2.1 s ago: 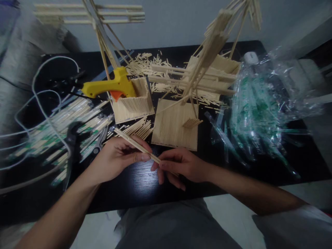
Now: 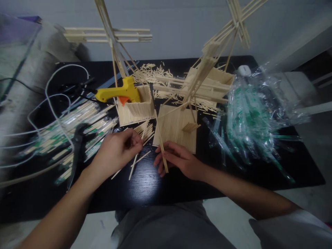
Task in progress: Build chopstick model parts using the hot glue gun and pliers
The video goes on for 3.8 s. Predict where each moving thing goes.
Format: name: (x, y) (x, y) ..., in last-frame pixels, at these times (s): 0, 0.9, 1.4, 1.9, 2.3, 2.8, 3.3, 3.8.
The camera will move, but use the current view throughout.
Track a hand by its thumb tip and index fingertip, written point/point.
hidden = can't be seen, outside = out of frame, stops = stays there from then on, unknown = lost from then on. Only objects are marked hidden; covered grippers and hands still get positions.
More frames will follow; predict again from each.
glued chopstick bundle: (161, 142) (156, 150) (155, 150) (155, 150) (152, 148) (149, 145) (146, 144) (143, 144)
single wooden chopstick: (139, 149) (153, 151) (152, 149) (152, 148) (149, 146) (147, 143) (144, 142) (140, 143)
left hand: (142, 144)/(139, 145) (155, 139)/(150, 145) (157, 146)/(152, 154) (154, 145)/(149, 154) (158, 152)/(158, 150) (158, 153)/(156, 155) (159, 154)/(159, 150) (160, 156)/(157, 156)
right hand: (161, 153)/(158, 153) (157, 163)/(156, 165) (157, 163)/(155, 164) (158, 163)/(153, 166) (161, 161)/(157, 168) (159, 161)/(156, 169) (161, 157)/(157, 167) (162, 158)/(159, 172)

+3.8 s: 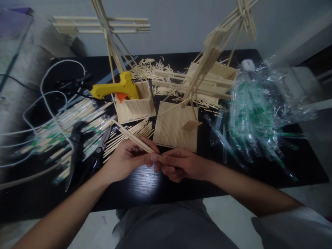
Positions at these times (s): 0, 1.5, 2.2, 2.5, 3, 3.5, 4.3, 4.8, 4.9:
yellow hot glue gun: (120, 86) (120, 86) (120, 86) (120, 86) (120, 86) (120, 86) (97, 64) (48, 78) (72, 92)
glued chopstick bundle: (142, 143) (141, 143) (141, 144) (141, 143) (147, 136) (148, 136) (151, 132) stops
single wooden chopstick: (139, 142) (138, 143) (138, 144) (138, 143) (144, 134) (145, 134) (148, 130) stops
left hand: (160, 155)/(156, 155) (159, 156)/(157, 156) (160, 157)/(157, 158) (160, 158)/(156, 157) (151, 157)/(151, 151) (90, 127)/(89, 127) (92, 65)/(85, 69) (46, 115)/(56, 111) (85, 128)/(87, 123)
right hand: (161, 157)/(158, 171) (158, 158)/(156, 170) (158, 159)/(159, 172) (159, 158)/(160, 171) (161, 151)/(159, 162) (161, 151)/(159, 161) (163, 148)/(160, 159) stops

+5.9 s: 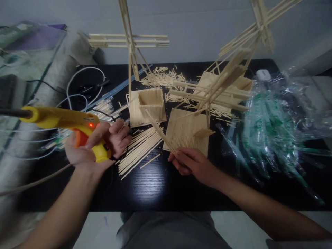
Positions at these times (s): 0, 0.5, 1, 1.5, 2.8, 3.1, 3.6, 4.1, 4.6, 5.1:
yellow hot glue gun: (70, 122) (126, 134) (109, 131) (111, 126) (141, 152) (142, 153) (142, 153) (141, 150) (138, 148) (136, 145)
glued chopstick bundle: (162, 135) (165, 134) (160, 140) (162, 143) (176, 130) (175, 131) (173, 128) (173, 128) (172, 130) (171, 134)
single wooden chopstick: (160, 133) (163, 132) (158, 139) (153, 140) (124, 192) (125, 192) (124, 192) (123, 192) (120, 193) (120, 192)
left hand: (80, 128)/(91, 147) (132, 145)/(137, 141) (134, 135)/(125, 137) (137, 128)/(128, 129) (147, 157)/(141, 154) (146, 158)/(142, 156) (145, 156)/(143, 156) (145, 156)/(142, 154) (144, 152)/(138, 152) (144, 149)/(137, 148)
right hand: (174, 152)/(171, 162) (176, 149)/(171, 159) (172, 156)/(173, 164) (170, 160)/(172, 165) (178, 153)/(175, 147) (179, 152)/(176, 149) (177, 153)/(175, 149) (176, 154)/(175, 151) stops

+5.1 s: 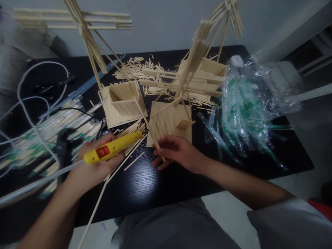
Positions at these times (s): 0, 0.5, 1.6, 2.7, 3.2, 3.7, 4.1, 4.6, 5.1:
yellow hot glue gun: (114, 147) (112, 146) (111, 146) (97, 141) (89, 138) (75, 132) (56, 117) (79, 102) (89, 96)
glued chopstick bundle: (150, 130) (149, 131) (148, 130) (146, 134) (145, 136) (143, 139) (145, 138) (146, 141) (146, 157)
single wooden chopstick: (98, 203) (96, 204) (97, 203) (92, 205) (91, 198) (86, 191) (96, 159) (124, 151) (134, 151)
left hand: (123, 151)/(115, 150) (122, 151)/(116, 151) (122, 150)/(115, 149) (113, 142)/(104, 146) (92, 129)/(88, 123) (98, 131)/(87, 137) (96, 122)/(83, 123) (118, 121)/(104, 118) (113, 105)/(109, 109)
right hand: (157, 152)/(156, 148) (156, 152)/(155, 150) (156, 153)/(155, 150) (154, 157)/(154, 153) (154, 159)/(154, 156) (154, 161)/(153, 158) (154, 161)/(153, 157) (156, 165)/(151, 158) (161, 181)/(147, 177)

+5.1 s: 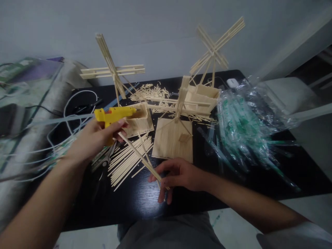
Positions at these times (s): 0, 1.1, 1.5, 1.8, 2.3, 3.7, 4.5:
yellow hot glue gun: (114, 116) (127, 109) stops
glued chopstick bundle: (150, 163) (156, 163) (152, 150) (152, 147) (146, 150) stops
single wooden chopstick: (142, 158) (148, 152) (143, 155) (134, 149) (139, 151) (139, 148) (139, 146)
left hand: (129, 122)/(125, 124) (138, 140)/(138, 142) (142, 147)/(140, 155) (136, 146)/(133, 154) (140, 145)/(137, 155) (146, 153)/(142, 158) (146, 152)/(142, 158)
right hand: (161, 184)/(151, 181) (164, 176)/(153, 176) (161, 169)/(154, 166) (157, 165)/(157, 163) (156, 171)/(155, 169) stops

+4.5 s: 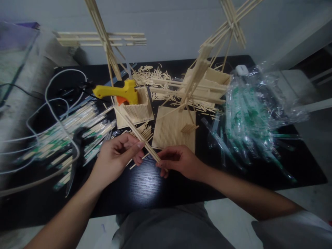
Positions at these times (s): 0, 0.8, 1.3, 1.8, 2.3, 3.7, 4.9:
glued chopstick bundle: (145, 140) (145, 144) (147, 146) (145, 148) (144, 148) (144, 148) (146, 151)
single wooden chopstick: (138, 137) (136, 137) (135, 136) (133, 141) (132, 142) (127, 148) (130, 152)
left hand: (146, 143)/(142, 150) (153, 152)/(152, 150) (158, 155)/(156, 153) (159, 159)/(162, 155) (159, 159)/(160, 155) (147, 154)/(143, 148) (149, 156)/(144, 151)
right hand: (157, 166)/(157, 162) (159, 169)/(155, 165) (159, 162)/(158, 158) (160, 157)/(159, 160) (160, 159)/(159, 159) (165, 157)/(162, 154) (164, 157)/(163, 155)

